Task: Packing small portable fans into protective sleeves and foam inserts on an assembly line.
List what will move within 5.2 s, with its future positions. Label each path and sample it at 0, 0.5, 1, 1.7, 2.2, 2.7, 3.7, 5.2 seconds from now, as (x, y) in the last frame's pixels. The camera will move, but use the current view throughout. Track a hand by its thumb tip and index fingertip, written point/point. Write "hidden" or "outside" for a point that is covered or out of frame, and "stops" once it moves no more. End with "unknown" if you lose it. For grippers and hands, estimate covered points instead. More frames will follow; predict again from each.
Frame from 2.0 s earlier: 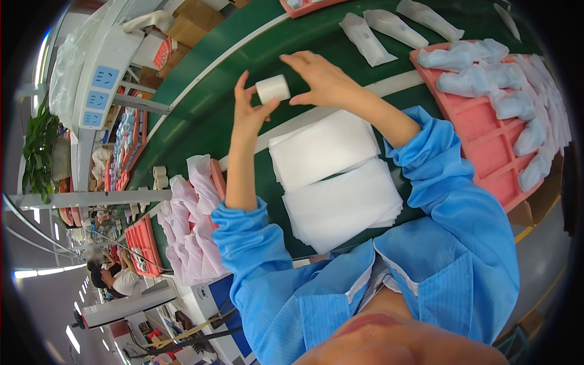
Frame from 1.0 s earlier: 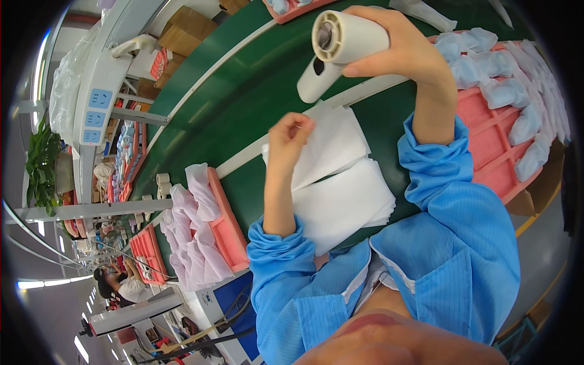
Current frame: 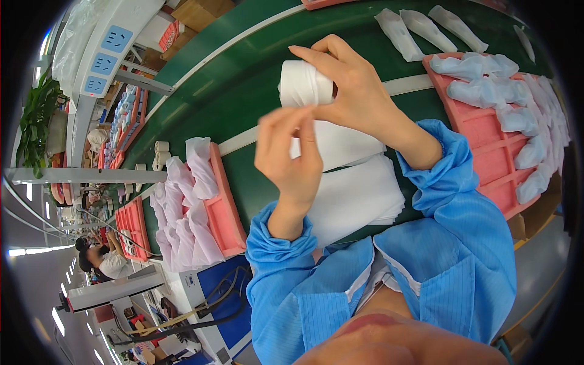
white handheld fan: (306, 84) (247, 134) (252, 111) (363, 29) (403, 28) stops
white handheld fan: (162, 149) (162, 149) (162, 149) (162, 149) (162, 149) (189, 134) (369, 27) (305, 73)
white foam sleeve: (304, 87) (262, 130) (248, 112) (362, 29) (403, 28) stops
white foam sleeve: hidden hidden hidden (332, 141) (332, 141) (332, 141) (340, 136) (305, 78)
left hand: (305, 116)/(308, 106) (260, 156)/(223, 127) (281, 133)/(247, 132) (279, 112)/(273, 111) (167, 130)/(153, 134) (208, 131)/(192, 122) (356, 131)/(348, 128) (303, 106)/(292, 84)
right hand: (307, 104)/(294, 52) (296, 149)/(273, 102) (305, 130)/(292, 98) (374, 56)/(375, 39) (328, 61)/(318, 48) (331, 63)/(321, 52) (367, 47)/(364, 10) (308, 90)/(302, 49)

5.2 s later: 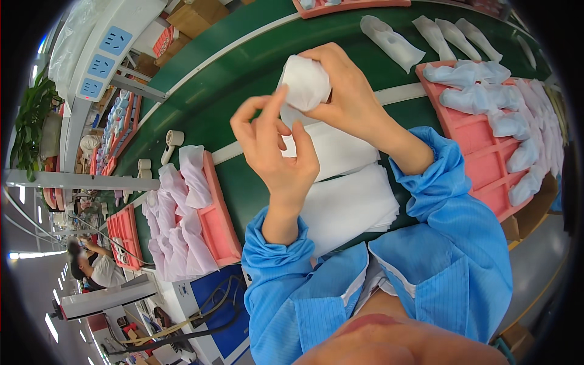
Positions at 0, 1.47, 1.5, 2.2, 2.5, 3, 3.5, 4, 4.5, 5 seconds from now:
white handheld fan: (304, 84) (361, 38) (359, 38) (414, 36) stops
white handheld fan: (172, 144) (172, 144) (169, 149) (318, 69) (375, 34) (397, 57) (314, 99) (326, 62) (267, 111) (280, 73)
white foam sleeve: (302, 89) (361, 38) (359, 38) (414, 36) stops
white foam sleeve: hidden (321, 151) (321, 151) (321, 151) (321, 151) (326, 137) (275, 93) (314, 67) (275, 105) (280, 74)
left hand: (298, 116)/(289, 94) (195, 114)/(169, 125) (189, 122)/(162, 135) (321, 85)/(275, 56) (355, 141)/(348, 133) (314, 106)/(309, 106) (252, 98)/(257, 93) (320, 111)/(317, 85) (268, 126)/(233, 93) (280, 106)/(267, 109)
right hand: (303, 100)/(298, 58) (369, 60)/(374, 40) (366, 60)/(370, 40) (317, 91)/(313, 59) (364, 52)/(369, 24) (397, 80)/(388, 41) (319, 106)/(286, 71) (320, 79)/(319, 29) (302, 154)/(275, 118) (310, 100)/(305, 73)

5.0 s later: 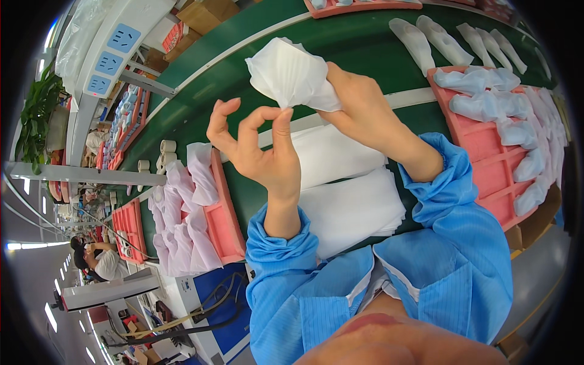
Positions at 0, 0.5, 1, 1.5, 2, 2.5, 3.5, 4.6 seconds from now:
white handheld fan: (290, 77) (348, 33) (384, 40) (441, 43) stops
white handheld fan: (168, 147) (168, 147) (186, 141) (197, 137) (341, 64) (400, 38) (382, 78) (312, 119)
white foam sleeve: (290, 77) (348, 33) (384, 40) (441, 43) stops
white foam sleeve: hidden (336, 152) (336, 152) (336, 152) (336, 152) (342, 147) (316, 129) (282, 103)
left hand: (289, 110)/(276, 112) (288, 96)/(274, 89) (185, 112)/(165, 120) (204, 134)/(188, 128) (337, 82)/(295, 52) (356, 141)/(348, 139) (294, 105)/(294, 107) (262, 114)/(268, 109)
right hand: (319, 104)/(315, 76) (360, 57)/(369, 42) (374, 44)/(374, 27) (354, 48)/(347, 33) (339, 82)/(331, 54) (376, 55)/(376, 24) (409, 111)/(379, 63) (328, 132)/(292, 92)

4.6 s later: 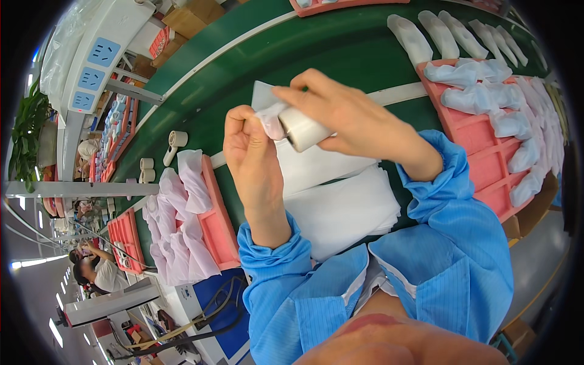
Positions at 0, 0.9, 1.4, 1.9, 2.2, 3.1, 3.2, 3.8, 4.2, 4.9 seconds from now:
white handheld fan: (302, 126) (283, 121) (277, 89) (272, 96) (278, 103) (406, 37) stops
white handheld fan: (176, 143) (176, 143) (176, 143) (176, 143) (176, 143) (298, 97) (314, 84) (411, 57) (437, 85) (307, 119)
white foam sleeve: (270, 109) (271, 119) (277, 85) (271, 96) (277, 103) (406, 37) stops
white foam sleeve: hidden hidden hidden hidden (325, 153) (325, 153) (325, 153) (332, 151) (333, 137) (295, 99)
left hand: (251, 119)/(257, 113) (306, 134)/(270, 94) (277, 126)/(243, 105) (268, 119)/(254, 123) (225, 84)/(239, 81) (303, 103)/(271, 75) (315, 95)/(276, 70) (344, 137)/(337, 136) (314, 107)/(311, 109) (307, 126)/(317, 116)
right hand: (319, 133)/(281, 94) (301, 145)/(273, 90) (311, 110)/(303, 85) (300, 122)/(302, 99) (309, 125)/(304, 118) (300, 112)/(292, 72) (308, 105)/(306, 72) (361, 66)/(361, 28) (393, 98)/(372, 49) (309, 116)/(281, 69)

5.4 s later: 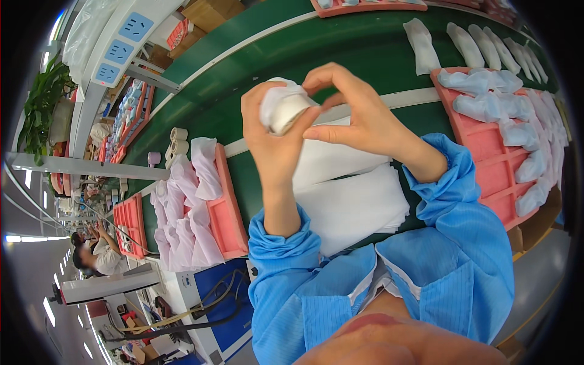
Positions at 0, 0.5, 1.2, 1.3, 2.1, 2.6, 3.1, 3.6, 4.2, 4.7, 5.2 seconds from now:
white handheld fan: (287, 108) (271, 94) (347, 31) (386, 30) (437, 42) stops
white handheld fan: (179, 135) (179, 135) (179, 135) (190, 129) (323, 83) (424, 45) (406, 76) (353, 87) (352, 59) (308, 73) (310, 62)
white foam sleeve: (285, 100) (276, 93) (348, 31) (387, 30) (437, 42) stops
white foam sleeve: hidden hidden (335, 150) (335, 150) (335, 150) (342, 147) (345, 124) (310, 80) (341, 61) (310, 72) (309, 63)
left hand: (317, 111)/(277, 85) (318, 119)/(272, 94) (230, 90)/(201, 89) (206, 110)/(180, 116) (336, 94)/(302, 62) (369, 140)/(362, 137) (326, 98)/(322, 97) (281, 74)/(284, 71) (342, 91)/(355, 81) (325, 88)/(292, 63) (343, 91)/(284, 56)
right hand: (311, 133)/(306, 82) (322, 107)/(321, 81) (370, 56)/(375, 40) (395, 58)/(403, 43) (323, 101)/(320, 72) (392, 56)/(397, 26) (391, 107)/(370, 65) (348, 98)/(317, 54) (342, 76)/(336, 24) (330, 104)/(328, 57) (339, 84)/(339, 61)

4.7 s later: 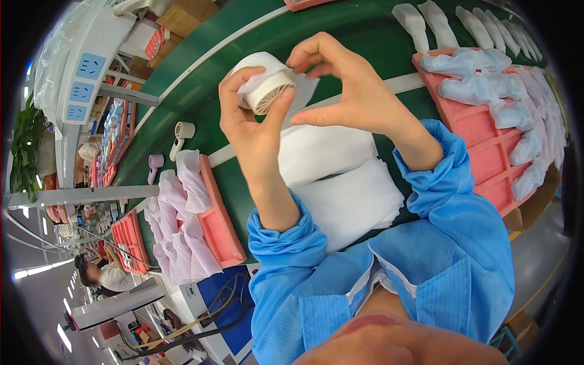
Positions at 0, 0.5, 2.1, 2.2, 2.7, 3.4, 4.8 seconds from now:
white handheld fan: (266, 85) (265, 74) hidden hidden hidden (399, 11) (399, 11)
white handheld fan: (183, 135) (183, 135) (353, 25) (358, 25) (396, 47) (381, 54) (267, 55)
white foam sleeve: (274, 78) (272, 69) hidden hidden hidden (399, 11) (399, 11)
white foam sleeve: hidden hidden (324, 146) (324, 146) (329, 142) (313, 68) (273, 46)
left hand: (295, 92)/(256, 70) (312, 96)/(244, 67) (339, 109)/(324, 97) (347, 125)/(335, 114) (334, 123)/(331, 124) (279, 54)/(291, 52) (255, 86)/(209, 66)
right hand: (302, 109)/(293, 59) (312, 83)/(308, 60) (343, 47)/(343, 13) (349, 43)/(351, 9) (388, 68)/(374, 29) (378, 82)/(344, 32) (320, 84)/(307, 60)

